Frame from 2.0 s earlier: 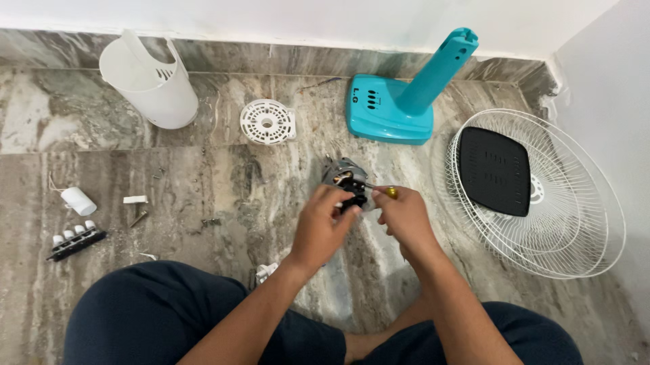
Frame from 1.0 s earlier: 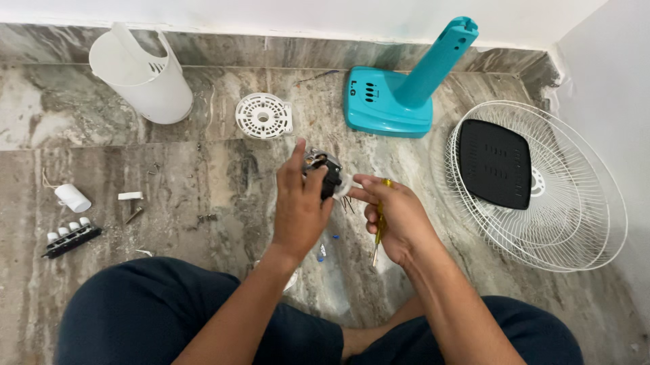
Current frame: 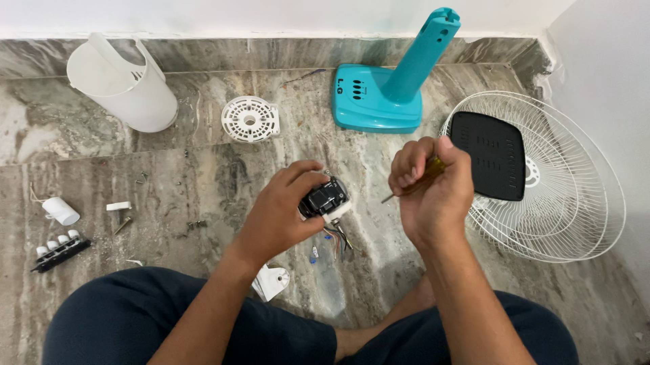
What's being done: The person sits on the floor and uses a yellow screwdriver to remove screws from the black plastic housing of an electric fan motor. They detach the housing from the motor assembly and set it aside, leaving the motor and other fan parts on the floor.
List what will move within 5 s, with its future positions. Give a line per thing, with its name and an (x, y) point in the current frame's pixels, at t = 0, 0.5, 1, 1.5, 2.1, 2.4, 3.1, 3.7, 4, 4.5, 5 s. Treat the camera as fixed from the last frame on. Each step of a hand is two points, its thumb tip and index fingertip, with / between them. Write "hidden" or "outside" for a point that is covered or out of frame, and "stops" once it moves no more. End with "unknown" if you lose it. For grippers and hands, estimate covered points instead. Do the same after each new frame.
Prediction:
fan motor with black plastic housing: (322, 199) (328, 196) (326, 196) (329, 197) (331, 196) (328, 198) (325, 191) (322, 187) (336, 198) (327, 191) (329, 194)
yellow screwdriver: (421, 174) (380, 183) (376, 189) (375, 190) (374, 191) (360, 178) (361, 174) (358, 173) (357, 180) (369, 187) (369, 189)
left hand: (320, 218)/(323, 181) (321, 214)/(338, 177) (321, 213)/(336, 176) (327, 212)/(338, 177) (330, 213)/(340, 176) (326, 214)/(339, 176) (323, 208)/(332, 169) (318, 205)/(326, 165) (332, 216)/(343, 180) (326, 206)/(334, 169) (326, 213)/(338, 175)
right hand: (445, 141)/(423, 176) (403, 160)/(387, 187) (394, 165)/(384, 193) (395, 166)/(384, 194) (395, 168)/(383, 194) (367, 159)/(362, 167) (361, 170)/(371, 147) (355, 170)/(366, 150) (355, 171)/(355, 147) (438, 153)/(409, 185) (403, 146)/(391, 120)

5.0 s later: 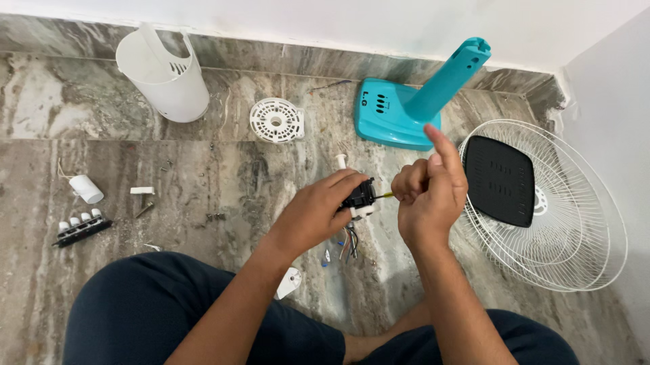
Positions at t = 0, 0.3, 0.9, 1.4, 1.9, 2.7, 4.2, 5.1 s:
yellow screwdriver: (396, 194) (400, 192) (391, 199) (390, 191) (388, 193) (393, 187) (392, 178) (393, 177)
right hand: (435, 156)/(426, 130) (417, 159)/(428, 127) (418, 158)/(409, 142) (439, 145)/(412, 149) (425, 151)/(394, 157) (369, 179)/(401, 176) (401, 181)/(400, 162) (405, 175)/(411, 163)

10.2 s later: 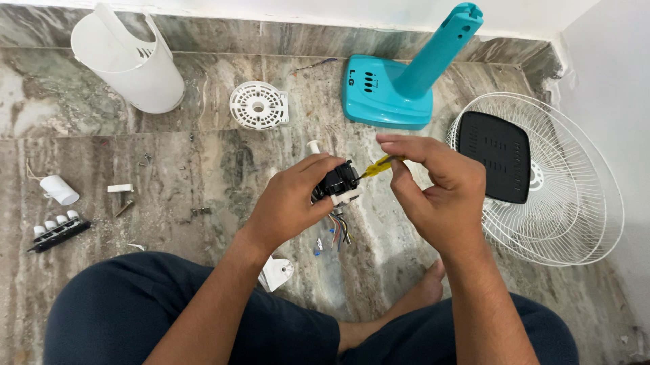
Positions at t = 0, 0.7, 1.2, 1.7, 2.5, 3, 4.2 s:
right hand: (394, 161)/(387, 144) (384, 161)/(389, 138) (394, 158)/(396, 146) (393, 160)/(395, 147) (395, 154)/(400, 138) (391, 155)/(395, 142) (384, 160)/(386, 133)

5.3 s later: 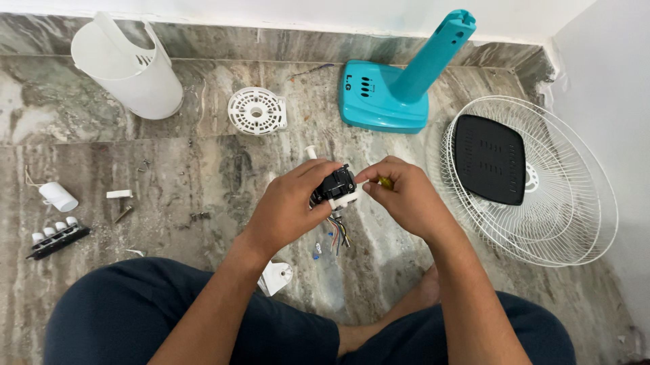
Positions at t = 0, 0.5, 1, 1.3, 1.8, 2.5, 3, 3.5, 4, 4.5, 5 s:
fan motor with black plastic housing: (334, 188) (335, 188) (336, 188) (338, 191) (337, 191) (341, 190) (341, 185) (342, 186) (340, 186) (345, 184) (347, 183)
yellow screwdriver: (389, 187) (395, 214) (400, 215) (406, 219) (407, 223) (412, 204) (403, 215) (409, 220) (410, 224) (408, 207) (410, 215)
small metal screw: (354, 186) (354, 188) (353, 186) (354, 189) (355, 187) (373, 169) hidden hidden hidden hidden hidden
left hand: (330, 204)/(339, 165) (331, 205)/(341, 167) (330, 205)/(341, 166) (333, 208)/(344, 170) (332, 207)/(345, 169) (333, 206)/(346, 171) (338, 210)/(354, 185) (336, 200)/(358, 174) (335, 215)/(346, 168) (334, 214)/(330, 194) (337, 213)/(331, 201)
right hand: (365, 189)/(358, 183) (358, 189)/(354, 192) (355, 188)/(357, 190) (358, 193)/(359, 194) (362, 190)/(358, 196) (384, 168)/(380, 157) (363, 184)/(362, 182) (361, 190)/(355, 184) (354, 196)/(349, 192) (367, 182)/(368, 180) (371, 194)/(374, 184)

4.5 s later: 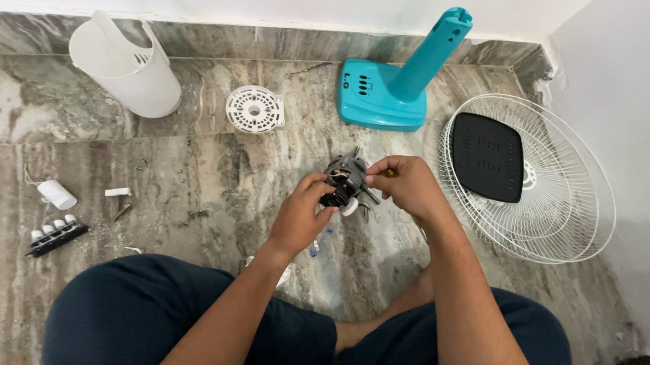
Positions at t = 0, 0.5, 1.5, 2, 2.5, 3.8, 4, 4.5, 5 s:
yellow screwdriver: (408, 206) (410, 213) (404, 213) (402, 212) (401, 212) (297, 220) (337, 225) (408, 180) (391, 178)
left hand: (334, 212)/(330, 193) (337, 212)/(331, 200) (339, 212)/(338, 207) (336, 218)/(335, 216) (332, 215)/(332, 211) (267, 195)/(270, 193) (275, 191)/(277, 189) (330, 215)/(330, 188) (346, 226)/(329, 163)
right hand: (367, 181)/(369, 179) (371, 193)/(374, 182) (367, 191)/(372, 178) (366, 190)/(370, 177) (364, 190)/(368, 177) (289, 230)/(292, 220) (318, 181)/(313, 183) (401, 180)/(406, 173) (386, 181)/(392, 164)

